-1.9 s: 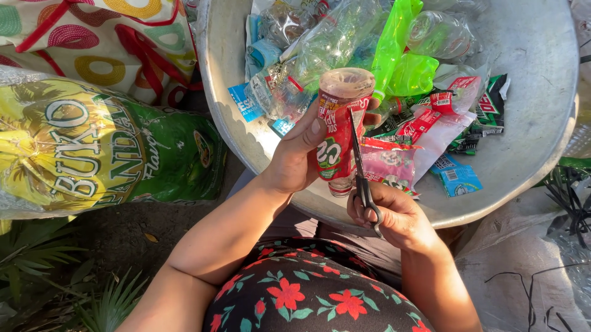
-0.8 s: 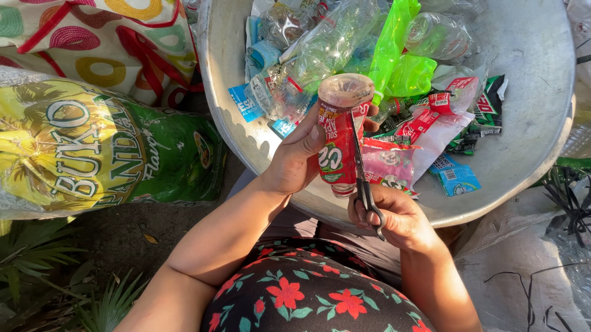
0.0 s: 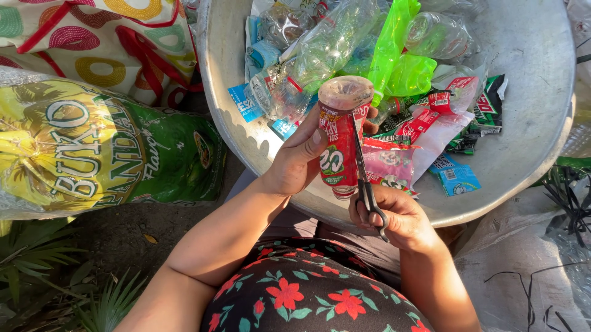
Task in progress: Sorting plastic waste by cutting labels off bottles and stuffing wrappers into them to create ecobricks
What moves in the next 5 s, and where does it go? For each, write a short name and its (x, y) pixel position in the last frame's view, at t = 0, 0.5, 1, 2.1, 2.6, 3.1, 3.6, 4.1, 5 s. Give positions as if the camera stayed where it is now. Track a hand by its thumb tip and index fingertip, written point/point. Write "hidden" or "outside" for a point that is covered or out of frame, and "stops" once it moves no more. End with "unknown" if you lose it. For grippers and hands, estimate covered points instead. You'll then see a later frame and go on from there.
black-handled scissors: (364, 184) (366, 186) (370, 184) (393, 153) (394, 155) (394, 150) hidden hidden hidden
small clear C2 bottle: (344, 136) (344, 138) (340, 138) (319, 128) (311, 128) (322, 133) (354, 145) (359, 145) (369, 155)
red C2 label: (340, 144) (340, 146) (338, 145) (320, 128) (311, 125) (322, 129) (352, 147) (356, 148) (364, 159)
left hand: (326, 129)/(350, 83) (326, 130)/(349, 86) (323, 133)/(342, 86) (289, 111)/(329, 103) (278, 96)/(312, 99) (298, 104)/(318, 105) (361, 152)/(352, 103) (364, 157)/(354, 108) (366, 160)/(360, 101)
right hand: (374, 219)/(366, 221) (377, 222)/(370, 225) (388, 222)/(375, 224) (399, 188)/(397, 175) (414, 163)/(419, 161) (397, 148)/(411, 135) (356, 160)/(382, 124) (376, 148)/(388, 125) (391, 141)/(395, 148)

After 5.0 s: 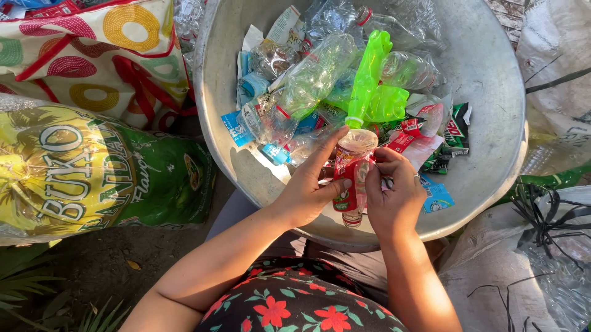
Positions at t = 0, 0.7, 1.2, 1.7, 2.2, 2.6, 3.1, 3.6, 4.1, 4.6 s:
small clear C2 bottle: (354, 173) (357, 175) (358, 176) (357, 177) (359, 176) (358, 177) (346, 171) (370, 149) (360, 147) (345, 135)
red C2 label: (349, 177) (352, 178) (354, 181) (352, 182) (353, 181) (354, 182) (340, 169) (372, 151) (374, 145) (382, 145)
left hand: (351, 179)/(344, 125) (352, 186)/(351, 128) (352, 188)/(351, 129) (350, 187)/(351, 129) (353, 191)/(352, 133) (354, 190)/(354, 134) (334, 173)/(319, 120) (350, 178)/(343, 161) (366, 202)/(347, 141) (332, 168)/(334, 139)
right hand: (373, 161)/(377, 167) (367, 157)/(377, 165) (377, 160)/(382, 172) (381, 162)/(386, 174) (376, 155)/(382, 160) (381, 157)/(384, 162) (364, 171)/(389, 145) (363, 170)/(389, 150) (381, 166)/(387, 147) (377, 168)/(394, 149)

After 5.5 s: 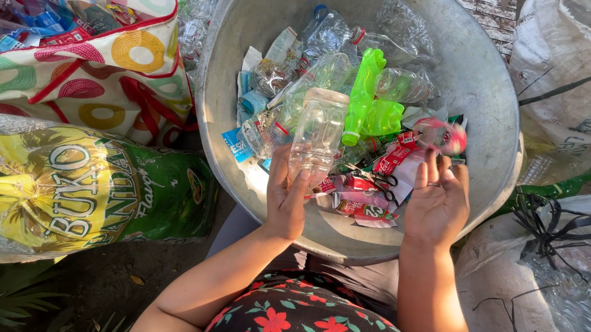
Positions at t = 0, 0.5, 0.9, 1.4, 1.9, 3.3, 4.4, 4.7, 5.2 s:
small clear C2 bottle: (316, 140) (356, 160) (371, 180) (361, 167) (369, 156) (371, 157) (359, 163) (355, 170) (360, 160)
red C2 label: (440, 136) (410, 120) stops
left hand: (303, 168)/(306, 145) (343, 195)/(340, 168) (343, 187)/(364, 184) (362, 205)/(353, 184) (348, 189)/(341, 161) (354, 210)/(345, 171) (347, 198)/(333, 181) (346, 192)/(330, 185) (353, 190)/(339, 175)
right hand: (445, 177)/(461, 159) (384, 177)/(437, 143) (412, 172)/(425, 147) (404, 173)/(409, 156) (347, 196)/(350, 188) (360, 192)/(367, 166) (344, 199)/(354, 179) (342, 193)/(346, 183) (342, 198)/(351, 181)

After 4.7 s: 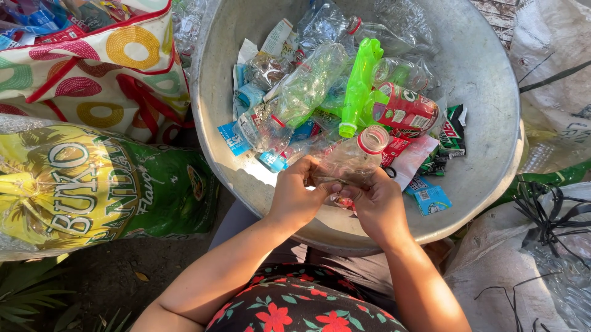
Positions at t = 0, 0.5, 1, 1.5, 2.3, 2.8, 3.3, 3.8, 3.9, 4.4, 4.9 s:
small clear C2 bottle: (352, 162) (356, 152) (342, 182) (338, 192) (340, 180) (329, 228) (353, 154) outside outside hidden hidden
clear bottle with red neck ring: (306, 87) (306, 87) (306, 87) (306, 87) (306, 87) (306, 87) (306, 87) (306, 87) (306, 87) (309, 84) (313, 75)
left hand: (344, 185)/(327, 179) (350, 182)/(336, 168) (339, 174)/(336, 168) (338, 179)/(328, 185) (280, 146)/(294, 138) (274, 148)/(287, 142) (344, 177)/(339, 158) (232, 6)/(234, 5) outside (298, 114)/(276, 91) (294, 76)/(278, 53)
right hand: (339, 185)/(343, 175) (340, 191)/(349, 174) (352, 181)/(354, 164) (345, 185)/(349, 184) (362, 184)/(352, 181) (353, 221)/(345, 224) (378, 167)/(372, 166) (372, 170)/(356, 174) (369, 172)/(355, 173) (341, 156)/(339, 147) (361, 118)/(384, 74)

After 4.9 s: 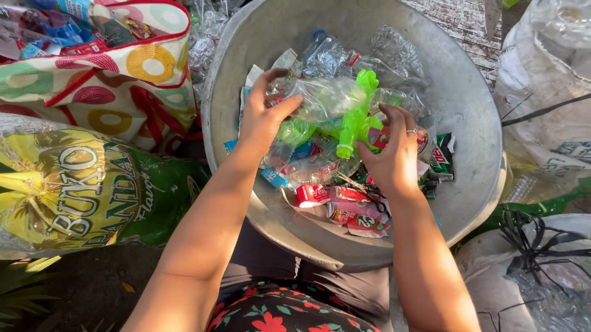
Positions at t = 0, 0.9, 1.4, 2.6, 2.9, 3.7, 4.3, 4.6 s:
clear bottle with red neck ring: (319, 99) (389, 79) (374, 88) (381, 108) (374, 109) (362, 124) (357, 140) (358, 154)
left hand: (301, 98)/(287, 78) (365, 136)/(355, 123) (357, 134)/(350, 129) (355, 135)/(350, 142) (358, 126)/(355, 127) (355, 126)/(351, 129) (358, 121)/(353, 122) (355, 129)/(354, 130)
right hand: (359, 140)/(381, 103) (370, 134)/(375, 127) (357, 140)/(368, 127) (363, 134)/(369, 133) (361, 133)/(368, 132) (365, 130)/(370, 136) (364, 133)/(370, 142) (368, 128)/(368, 143)

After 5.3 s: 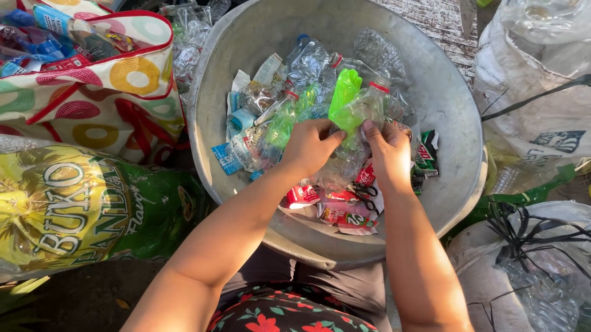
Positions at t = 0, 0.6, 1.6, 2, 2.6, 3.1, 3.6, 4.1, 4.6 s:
clear bottle with red neck ring: (355, 136) (366, 113) (361, 107) (356, 109) (320, 139) hidden hidden hidden hidden
clear bottle with red neck ring: (272, 129) (272, 129) (272, 129) (272, 129) (272, 129) (272, 129) (278, 131) (332, 130) (348, 123)
left hand: (343, 134)/(337, 144) (347, 131)/(333, 149) (348, 136)/(342, 143) (349, 137)/(341, 148) (313, 165)/(301, 154) (249, 82)/(235, 80) (286, 161)/(255, 127) (323, 154)/(324, 133) (338, 183)/(331, 137)
right hand: (366, 121)/(363, 134) (362, 119)/(356, 131) (353, 134)/(346, 157) (352, 135)/(349, 157) (326, 167)/(331, 187) (325, 163)/(326, 174) (338, 158)/(338, 165) (338, 174)/(337, 162) (335, 177)/(344, 147)

